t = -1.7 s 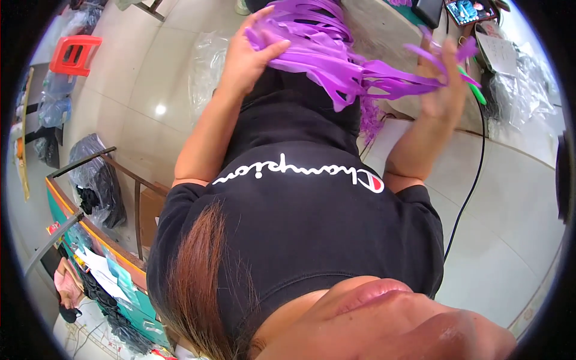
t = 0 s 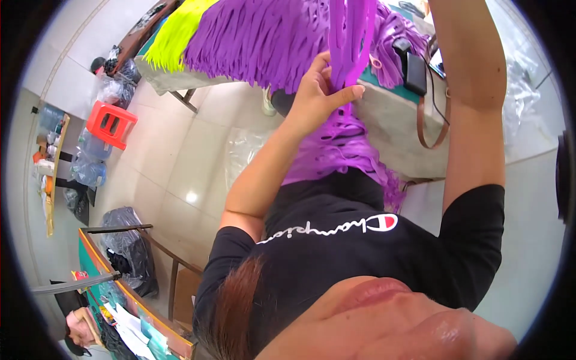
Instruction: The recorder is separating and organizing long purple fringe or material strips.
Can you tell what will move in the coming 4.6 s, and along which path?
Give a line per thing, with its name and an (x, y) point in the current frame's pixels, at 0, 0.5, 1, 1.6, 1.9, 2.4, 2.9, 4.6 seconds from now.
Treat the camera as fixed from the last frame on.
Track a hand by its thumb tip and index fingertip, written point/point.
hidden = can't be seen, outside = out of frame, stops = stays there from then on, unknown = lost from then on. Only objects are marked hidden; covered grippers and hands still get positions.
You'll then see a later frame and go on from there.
green-handled trimming knife: hidden hidden hidden (429, 115) (373, 174) (378, 212) (397, 203) (421, 185)
purple slotted rubber strips: (349, 40) (293, 1) (284, 31) hidden hidden hidden hidden hidden
purple slotted rubber strips: (328, 164) (328, 164) (328, 164) (328, 164) (317, 180) (329, 220) (401, 301) (438, 273)
left hand: (361, 92)/(349, 58) (284, 47)/(284, 33) (242, 61)/(252, 51) (306, 176)/(290, 165) (291, 172)/(272, 172) (261, 196)/(256, 191) (320, 176)/(335, 167) (354, 174)/(350, 167)

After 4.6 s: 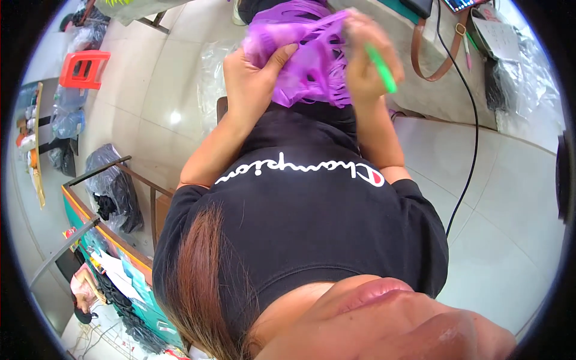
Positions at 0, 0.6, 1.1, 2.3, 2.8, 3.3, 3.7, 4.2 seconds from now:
green-handled trimming knife: (379, 66) (377, 70) (360, 85) (445, 89) (519, 137) (378, 72) (421, 49) (390, 89)
purple slotted rubber strips: (304, 63) (296, 64) (290, 67) (322, 57) (331, 70) (289, 60) (326, 55) (320, 71)
left hand: (294, 47)/(292, 41) (294, 41)/(300, 41) (294, 42)/(298, 43) (299, 45)/(292, 14) (240, 24)/(245, 16) (307, 49)/(294, 10) (309, 78)/(313, 39) (309, 41)/(305, 40)
right hand: (355, 30)/(358, 25) (341, 47)/(340, 43) (324, 63)/(327, 56) (420, 65)/(435, 66) (533, 141)/(527, 130) (381, 39)/(348, 76) (404, 12)/(385, 34) (370, 55)/(363, 72)

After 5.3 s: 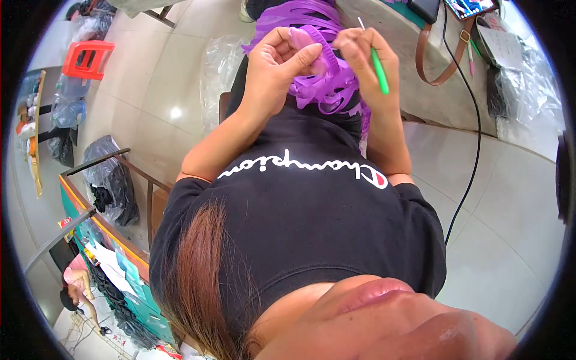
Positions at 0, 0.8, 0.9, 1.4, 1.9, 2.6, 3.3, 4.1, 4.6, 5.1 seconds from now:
green-handled trimming knife: (377, 66) hidden hidden hidden hidden hidden (358, 67) (473, 137) (433, 132) (415, 86)
purple slotted rubber strips: (326, 72) (413, 65) (422, 68) (510, 96) outside outside hidden hidden hidden hidden
stack of purple slotted rubber sheets: (297, 14) (297, 14) (297, 14) (297, 14) (297, 14) (297, 14) (297, 14) (297, 14) (346, 36) (377, 45)
thin translucent purple rubber scrap: hidden (317, 83) (317, 83) (317, 83) (317, 83) (317, 83) (310, 85) (438, 101) (399, 111) hidden
left hand: (315, 48)/(309, 41) (212, 42)/(208, 38) (207, 45)/(203, 40) (226, 78)/(225, 56) (365, 67)/(370, 30) outside (260, 63)/(264, 48) (262, 39)/(272, 47) (256, 11)/(278, 9) (324, 49)/(324, 35)
right hand: (349, 39)/(366, 60) (536, 134)/(534, 116) (542, 138)/(540, 118) unknown

